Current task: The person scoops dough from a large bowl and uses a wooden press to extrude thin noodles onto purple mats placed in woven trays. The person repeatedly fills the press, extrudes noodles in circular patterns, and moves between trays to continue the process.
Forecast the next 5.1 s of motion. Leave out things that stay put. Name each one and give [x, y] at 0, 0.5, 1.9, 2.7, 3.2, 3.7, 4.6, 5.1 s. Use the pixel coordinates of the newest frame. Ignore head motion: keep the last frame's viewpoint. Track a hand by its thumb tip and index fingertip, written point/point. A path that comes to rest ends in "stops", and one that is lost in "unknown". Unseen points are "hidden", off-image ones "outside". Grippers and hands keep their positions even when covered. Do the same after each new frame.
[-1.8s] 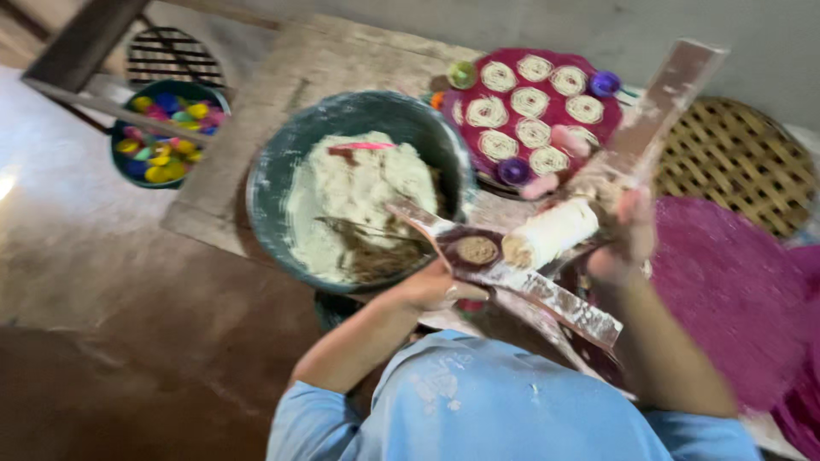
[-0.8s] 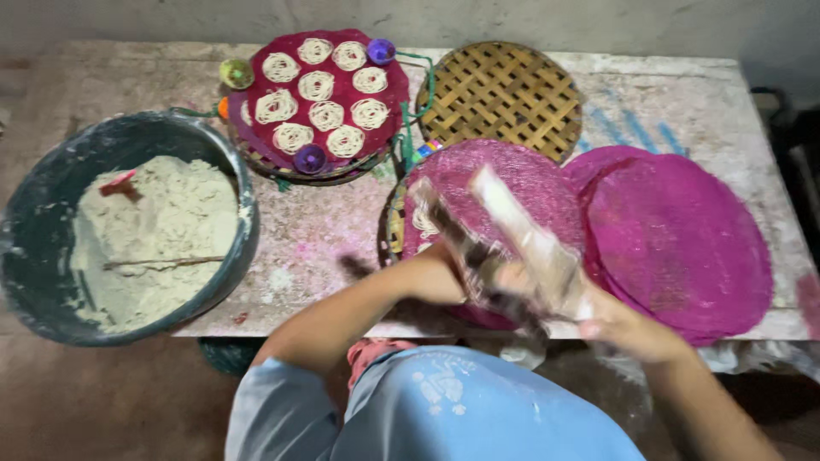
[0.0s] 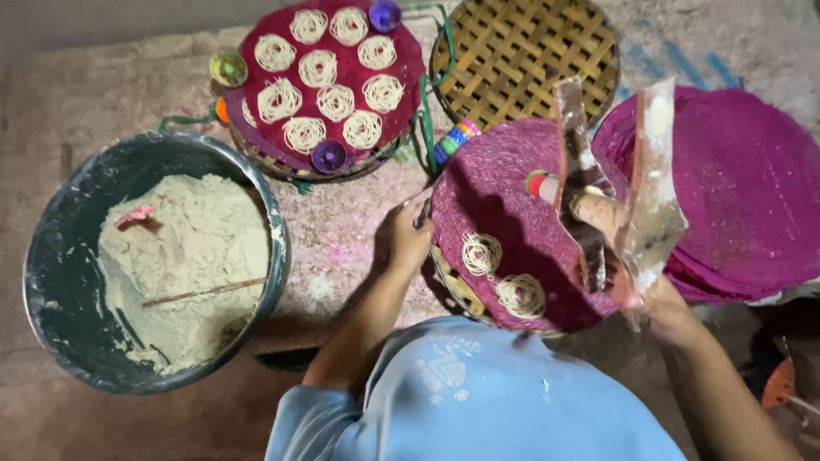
wooden noodle press: [612, 211] [540, 238] [526, 199] [543, 199] [507, 164] [510, 161] [550, 142] [549, 130]
woven tray with purple mesh mat: [525, 228] [540, 219] stops
left hand: [428, 222]/[429, 188] [394, 189]/[437, 158] [420, 127]/[445, 123] [450, 189]/[446, 148] [398, 98]/[423, 101] [408, 90]/[424, 95] [454, 181]/[457, 144] [450, 43]/[474, 62]
right hand: [630, 296]/[609, 242] [608, 272]/[596, 299] [586, 224]/[590, 256] [607, 226]/[569, 257] [560, 185]/[554, 222] [562, 175]/[558, 216] [597, 161]/[579, 186] [595, 149]/[594, 184]

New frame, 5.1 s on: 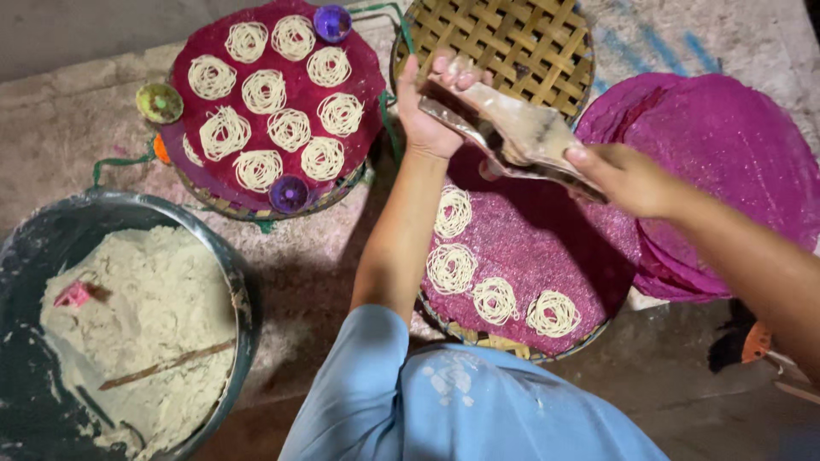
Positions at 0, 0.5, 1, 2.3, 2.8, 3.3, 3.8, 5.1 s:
wooden noodle press: [525, 138] [522, 123] [530, 114] [522, 210] [528, 193] [528, 173] [595, 146] outside
left hand: [408, 53]/[437, 72] [418, 46]/[435, 62] [427, 51]/[460, 51] [421, 139]/[446, 163] [427, 129]/[449, 151] [468, 153]/[496, 173] [367, 308]/[338, 279] outside
right hand: [574, 153]/[575, 185] [563, 139]/[565, 160] [575, 132]/[577, 145] [569, 222]/[571, 229] [574, 208]/[583, 211] [574, 196]/[578, 202] [645, 194]/[603, 204] outside/[240, 423]

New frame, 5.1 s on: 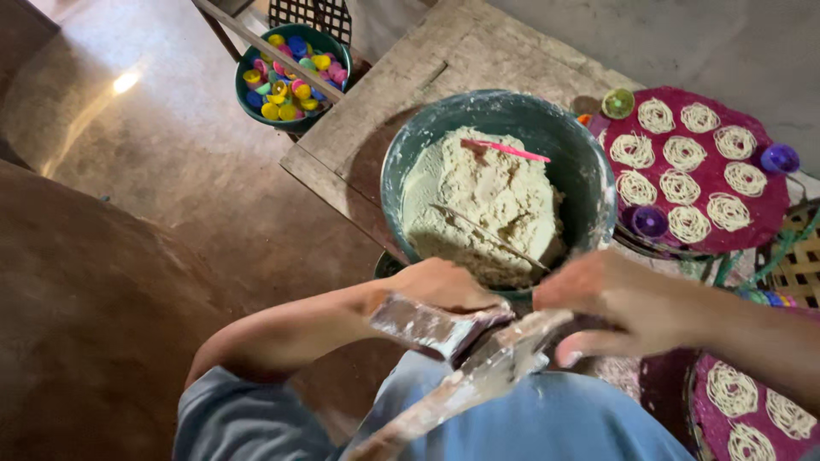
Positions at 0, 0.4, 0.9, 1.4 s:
wooden noodle press: [477, 346] [463, 241] [422, 169] [412, 167]
left hand: [469, 347]/[489, 328] [399, 242]/[421, 231] [420, 200]/[412, 185] [423, 192]/[412, 178]
right hand: [559, 353]/[555, 312] [623, 232]/[607, 222] [511, 259]/[517, 253] [503, 219]/[484, 196]

